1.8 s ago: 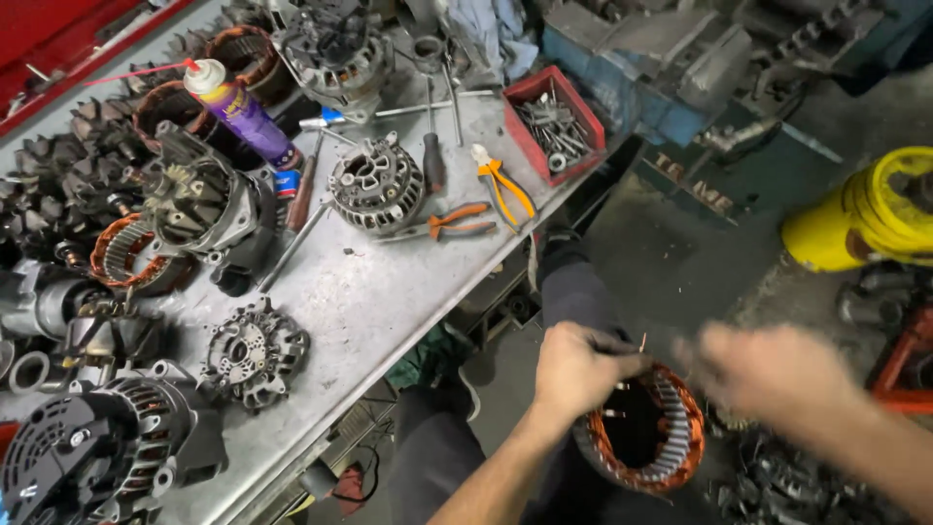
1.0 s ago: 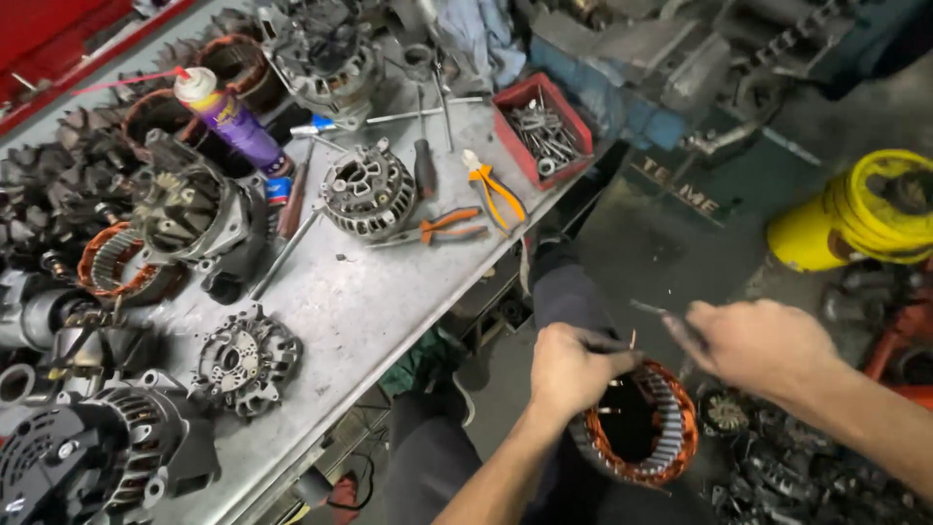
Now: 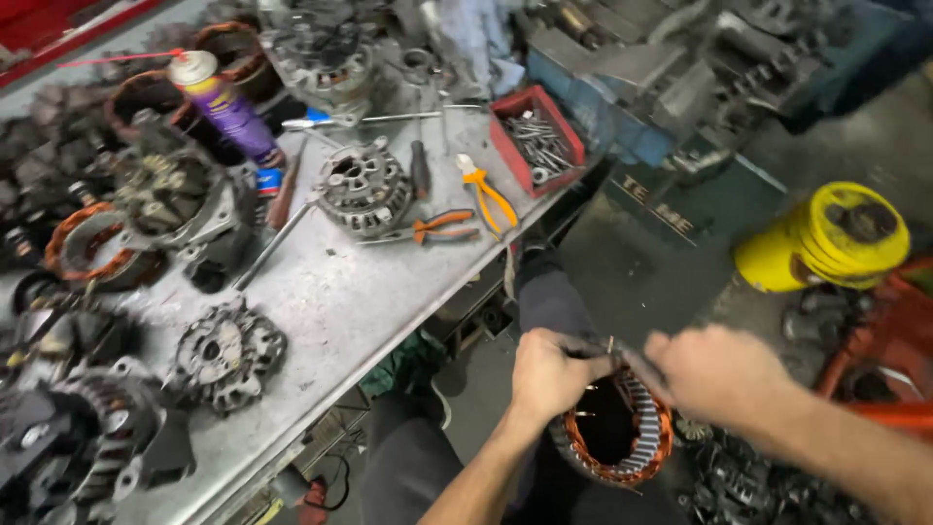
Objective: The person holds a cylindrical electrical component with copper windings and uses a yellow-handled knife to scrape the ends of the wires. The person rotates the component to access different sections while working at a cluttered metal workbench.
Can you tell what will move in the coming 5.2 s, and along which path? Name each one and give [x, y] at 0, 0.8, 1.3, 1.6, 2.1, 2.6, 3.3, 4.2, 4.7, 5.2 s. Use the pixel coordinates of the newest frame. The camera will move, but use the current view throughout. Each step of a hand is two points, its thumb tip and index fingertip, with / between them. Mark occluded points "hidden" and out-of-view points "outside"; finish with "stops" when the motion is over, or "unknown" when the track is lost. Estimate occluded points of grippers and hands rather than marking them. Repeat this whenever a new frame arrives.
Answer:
copper-wound stator ring: [614, 423] [616, 423] [600, 428] [599, 427] [565, 453] [569, 433] [573, 449] [581, 445] stops
yellow-handled knife: [643, 366] [660, 309] [651, 348] [626, 359] [616, 419] [630, 414] [637, 357] [656, 382] [652, 392] [650, 391]
left hand: [613, 361]/[598, 352] [610, 365]/[598, 354] [591, 373]/[591, 361] [583, 375]/[591, 360] [547, 387]/[539, 366] [606, 422]/[556, 378] [593, 395]/[587, 382] [609, 399]/[603, 383] stops
right hand: [636, 349]/[680, 351] [643, 335]/[685, 339] [639, 373]/[657, 340] [637, 378]/[639, 358] [603, 426]/[642, 401] [625, 425]/[642, 402] [623, 377]/[651, 371] [644, 391]/[674, 379] [660, 374]/[692, 369] [658, 378]/[691, 376]

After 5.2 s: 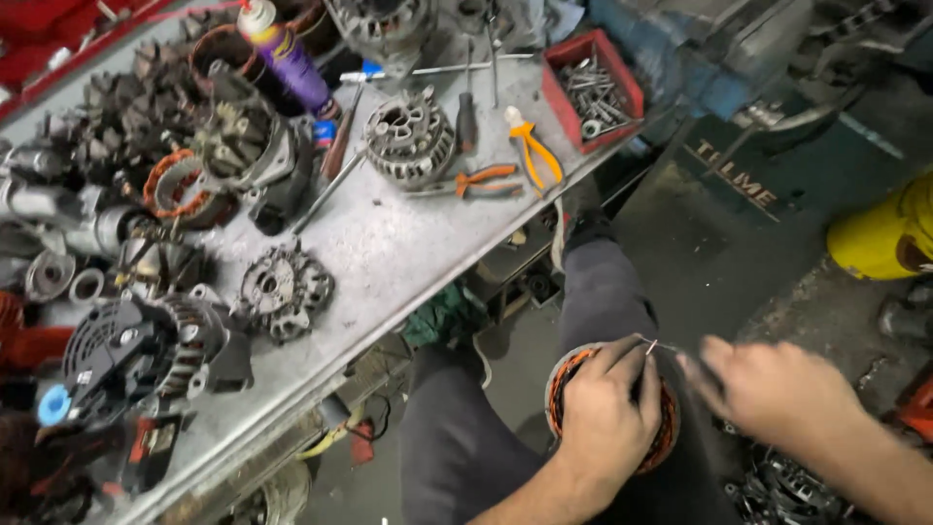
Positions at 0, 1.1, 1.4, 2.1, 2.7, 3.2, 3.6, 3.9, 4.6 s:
copper-wound stator ring: [612, 407] [615, 401] [617, 418] [652, 390] [661, 408] [623, 400] [591, 388] [592, 390] [616, 404]
yellow-handled knife: [695, 359] [708, 353] [710, 397] [718, 405] [730, 368] [705, 373] [704, 322] [710, 280] [631, 299]
left hand: [648, 366]/[643, 350] [688, 418]/[645, 352] [642, 421]/[630, 361] [653, 345]/[644, 334] [687, 360]/[673, 363] [642, 366]/[653, 355] [608, 345]/[625, 345] [608, 335]/[620, 332] [631, 376]/[621, 357]
right hand: [705, 346]/[744, 347] [705, 378]/[720, 364] [690, 431]/[679, 408] [684, 438]/[683, 422] [755, 370]/[798, 374] [715, 353]/[740, 342] [679, 319]/[713, 307] [704, 289]/[742, 287] [613, 326]/[631, 297]

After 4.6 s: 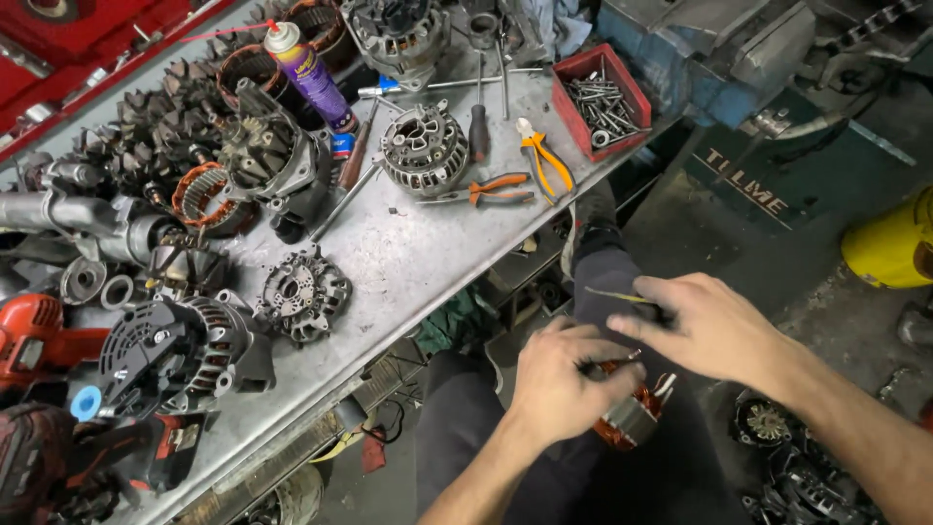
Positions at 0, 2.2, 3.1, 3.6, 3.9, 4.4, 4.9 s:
copper-wound stator ring: [620, 404] [599, 343] [611, 387] [621, 385] [638, 379] [603, 375] [587, 376]
yellow-handled knife: [636, 300] hidden [682, 310] [686, 300] [700, 308] [676, 346] [667, 337]
left hand: [635, 376]/[625, 357] [662, 320]/[626, 335] [635, 356]/[625, 345] [638, 353]/[631, 339] [665, 349]/[636, 315] [621, 343]/[593, 306] [606, 351]/[569, 317]
right hand: [617, 327]/[636, 299] [706, 372]/[708, 339] [656, 332]/[673, 318] [666, 325]/[670, 330] [699, 328]/[712, 322] [661, 338]/[700, 336] [649, 328]/[697, 322]

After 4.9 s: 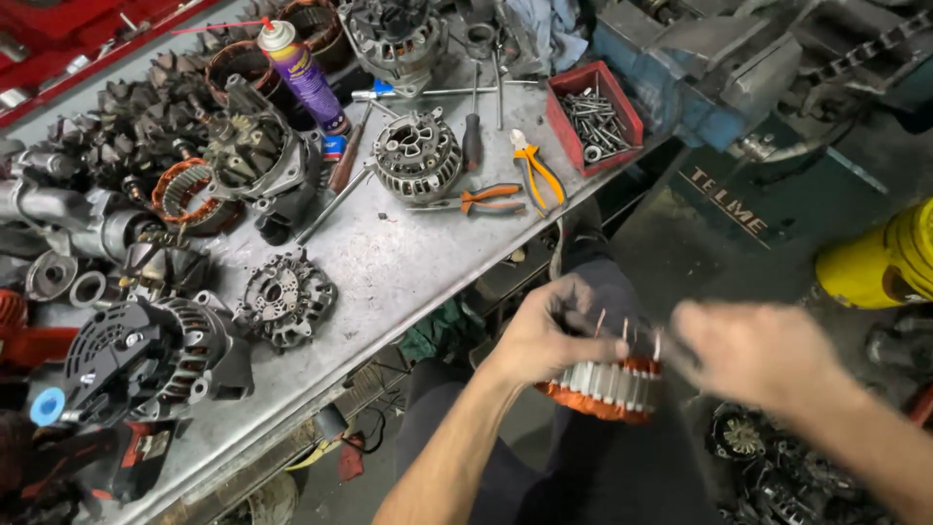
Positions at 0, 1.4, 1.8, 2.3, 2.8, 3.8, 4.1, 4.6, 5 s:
copper-wound stator ring: [601, 379] [611, 403] [612, 398] [637, 412] [639, 412] [647, 396] [630, 392] [613, 388] [620, 392]
yellow-handled knife: [679, 343] [693, 322] [689, 322] [710, 374] [721, 333] [704, 374] [683, 407] [684, 409] [723, 361]
left hand: [620, 355]/[583, 320] [612, 369]/[620, 346] [626, 347]/[624, 329] [650, 355]/[647, 338] [660, 358]/[657, 344] [637, 332]/[645, 322] [650, 333]/[639, 305] [661, 400]/[629, 413] [683, 382]/[662, 366]
right hand: [662, 333]/[709, 328] [658, 338]/[656, 333] [647, 356]/[652, 343] [683, 361]/[709, 354] [704, 350]/[737, 365] [691, 369]/[706, 361] [671, 414]/[683, 379] [683, 455]/[686, 420] [679, 371]/[679, 361]

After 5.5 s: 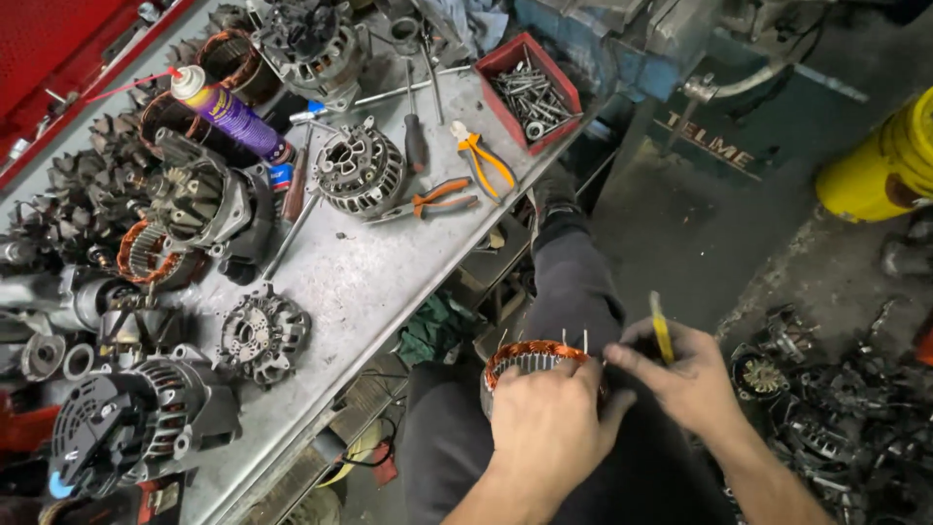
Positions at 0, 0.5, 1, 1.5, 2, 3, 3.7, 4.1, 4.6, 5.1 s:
copper-wound stator ring: [542, 391] [537, 393] [543, 393] [533, 389] [543, 392] [540, 394] [546, 392] [546, 396] [543, 397] [601, 433]
yellow-handled knife: [660, 330] [642, 370] [666, 355] [657, 383] [660, 394] [674, 379] [676, 383] [678, 397] [688, 384] [717, 381]
left hand: [624, 398]/[589, 381] [609, 371]/[588, 394] [590, 367]/[573, 370] [605, 373]/[576, 402] [616, 391]/[600, 406] [614, 378]/[593, 405] [614, 398]/[603, 405] [621, 396]/[604, 406] [620, 388]/[596, 408] [605, 397]/[600, 387]
right hand: [620, 356]/[625, 346] [636, 383]/[666, 375] [632, 349]/[676, 353] [651, 363]/[683, 355] [651, 379]/[675, 363] [658, 366]/[689, 361] [661, 372]/[697, 368] [670, 387]/[702, 378] [660, 367]/[697, 369] [695, 422]/[714, 353]

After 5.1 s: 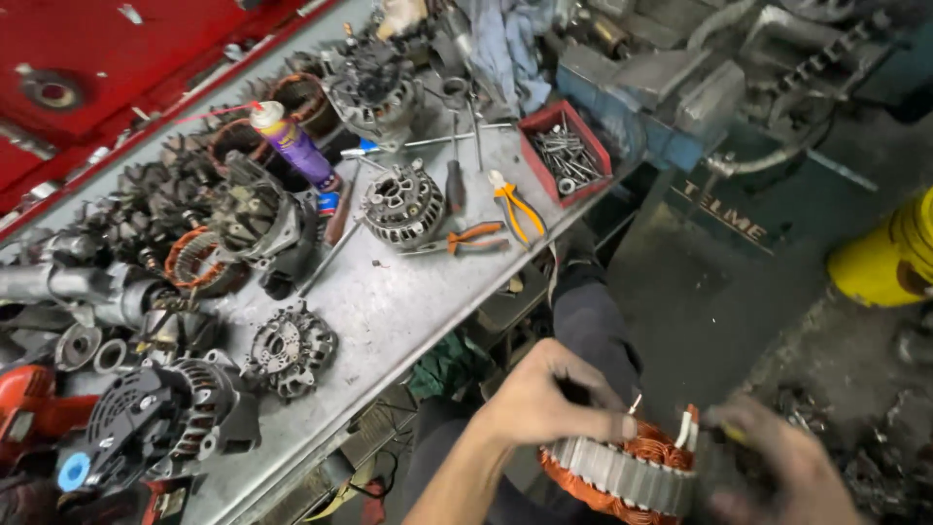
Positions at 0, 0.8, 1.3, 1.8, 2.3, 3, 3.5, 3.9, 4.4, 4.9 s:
copper-wound stator ring: [620, 467] [588, 439] [568, 442] [553, 443] [550, 437] [540, 435] [609, 408] [602, 389] [611, 410] [620, 401]
yellow-handled knife: [732, 433] [653, 487] [618, 338] [627, 354] [599, 341] [595, 326] [672, 345] [680, 386] [693, 433] [700, 424]
left hand: [625, 431]/[620, 423] [589, 383]/[588, 372] [575, 392]/[578, 377] [550, 377]/[551, 371] [543, 390]/[551, 373] [524, 388]/[534, 367] [590, 393]/[580, 361] [543, 353]/[550, 336] [572, 396]/[580, 363] [599, 358]/[581, 354]
right hand: [709, 473]/[729, 405] [638, 502]/[656, 465] [587, 361]/[612, 338] [603, 377]/[620, 360] [578, 372]/[598, 331] [579, 336]/[598, 314] [647, 361]/[661, 353] [645, 432]/[657, 361] [648, 472]/[665, 380] [652, 466]/[678, 376]

